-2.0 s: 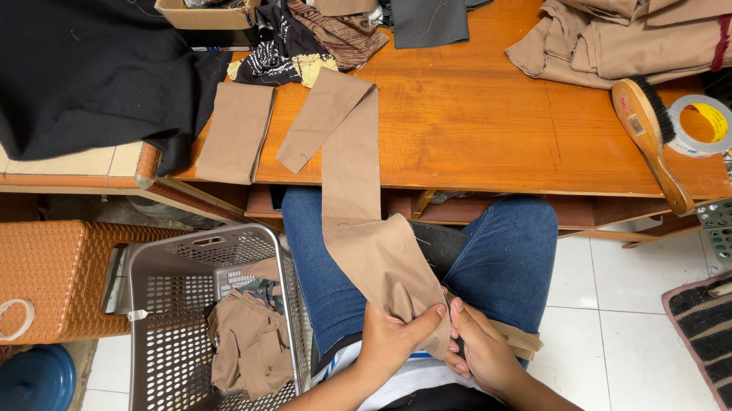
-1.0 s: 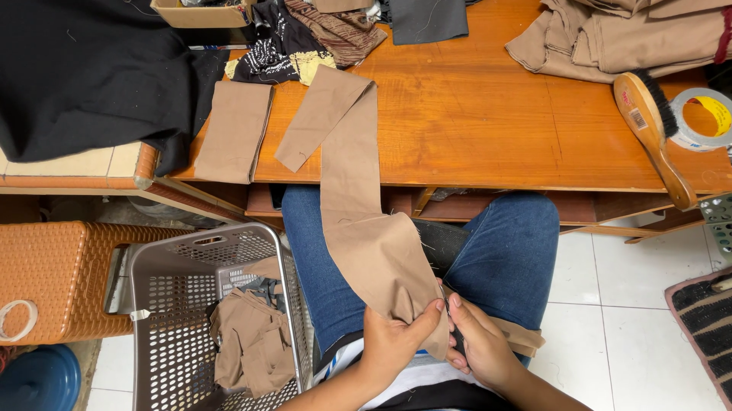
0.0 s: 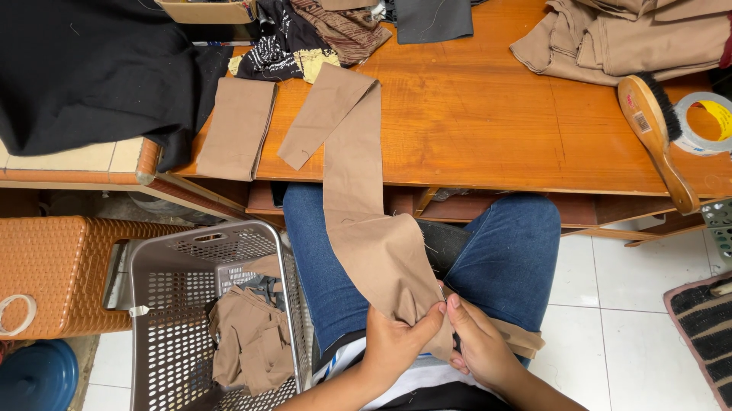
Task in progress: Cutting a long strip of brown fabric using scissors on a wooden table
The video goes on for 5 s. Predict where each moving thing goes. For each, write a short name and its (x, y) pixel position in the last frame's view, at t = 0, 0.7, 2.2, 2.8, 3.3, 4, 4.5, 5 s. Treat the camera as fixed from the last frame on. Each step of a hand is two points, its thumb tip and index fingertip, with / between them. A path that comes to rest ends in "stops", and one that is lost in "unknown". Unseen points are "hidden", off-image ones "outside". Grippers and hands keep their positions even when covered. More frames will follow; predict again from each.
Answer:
small black thread scissors: (453, 325) (456, 321) (455, 317) (456, 316) (456, 312) stops
right hand: (451, 298)/(425, 313) (454, 293)/(443, 324) (454, 288)/(427, 303) (455, 288)/(448, 320) (458, 285)/(450, 318) (459, 283)/(439, 313) (461, 282)/(427, 288) (461, 283)/(428, 286)

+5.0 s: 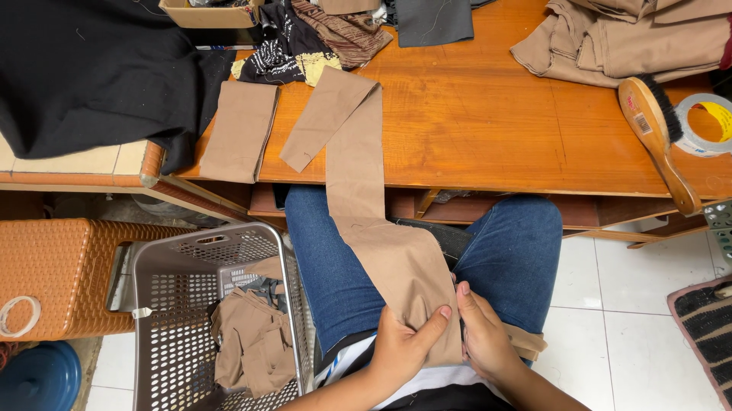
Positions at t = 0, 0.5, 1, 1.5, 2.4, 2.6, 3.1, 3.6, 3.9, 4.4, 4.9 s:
long brown fabric strip: (376, 244) (378, 245) (377, 245) (377, 245) (380, 245) (380, 245) (384, 243) (393, 206) stops
small black thread scissors: (460, 312) (461, 312) (460, 310) (462, 310) (462, 307) (462, 307) (464, 301) (465, 273) (446, 265) (437, 253) (434, 255)
left hand: (448, 309)/(449, 283) (449, 311)/(448, 298) (447, 312)/(444, 292) (449, 312)/(447, 298) (450, 318)/(444, 294) (451, 318)/(445, 293) (442, 299)/(447, 284) (302, 227)/(305, 220) (289, 198)/(283, 203) (296, 182)/(288, 182) (298, 182)/(285, 178)
right hand: (463, 284)/(430, 287) (462, 283)/(441, 310) (462, 282)/(428, 289) (462, 281)/(441, 307) (465, 280)/(447, 309) (464, 279)/(438, 301) (469, 276)/(436, 270) (450, 270)/(456, 269) (435, 267)/(442, 264) (425, 254)/(434, 254) (421, 252)/(431, 255)

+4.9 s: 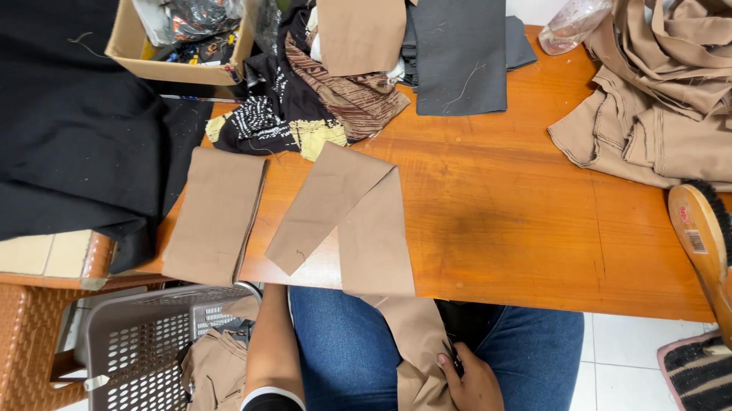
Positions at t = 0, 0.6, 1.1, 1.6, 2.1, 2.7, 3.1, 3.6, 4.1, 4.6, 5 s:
small black thread scissors: (455, 360) (466, 348) (466, 352) stops
left hand: (304, 240)/(289, 233) (307, 259)/(287, 248) (310, 272)/(288, 255) (289, 264)/(277, 256) (292, 269)/(276, 257) (293, 269)/(277, 258) (292, 269)/(278, 258) (284, 272)/(278, 257) (288, 277)/(278, 258) (288, 277)/(278, 258) (284, 272)/(278, 258)
right hand: (441, 356)/(451, 357) (452, 350)/(461, 349) (453, 354)/(462, 354) stops

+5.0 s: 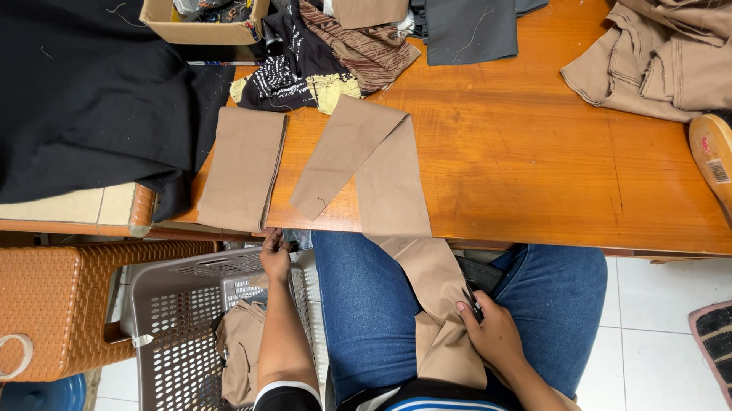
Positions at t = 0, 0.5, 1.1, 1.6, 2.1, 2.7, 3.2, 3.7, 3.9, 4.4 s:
left hand: (286, 244)/(279, 230) (287, 234)/(281, 231) (283, 233)/(281, 232) (288, 235)/(282, 231) (314, 247)/(286, 231) (310, 236)/(279, 226) (313, 232)/(281, 220) (315, 226)/(289, 215) (310, 232)/(282, 229) (309, 234)/(281, 233)

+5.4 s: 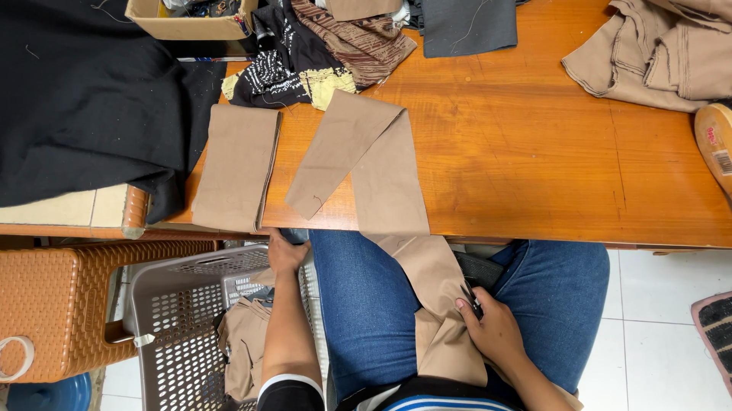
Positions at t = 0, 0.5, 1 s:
left hand: (310, 245)/(280, 235) (310, 242)/(279, 233) (307, 227)/(279, 222)

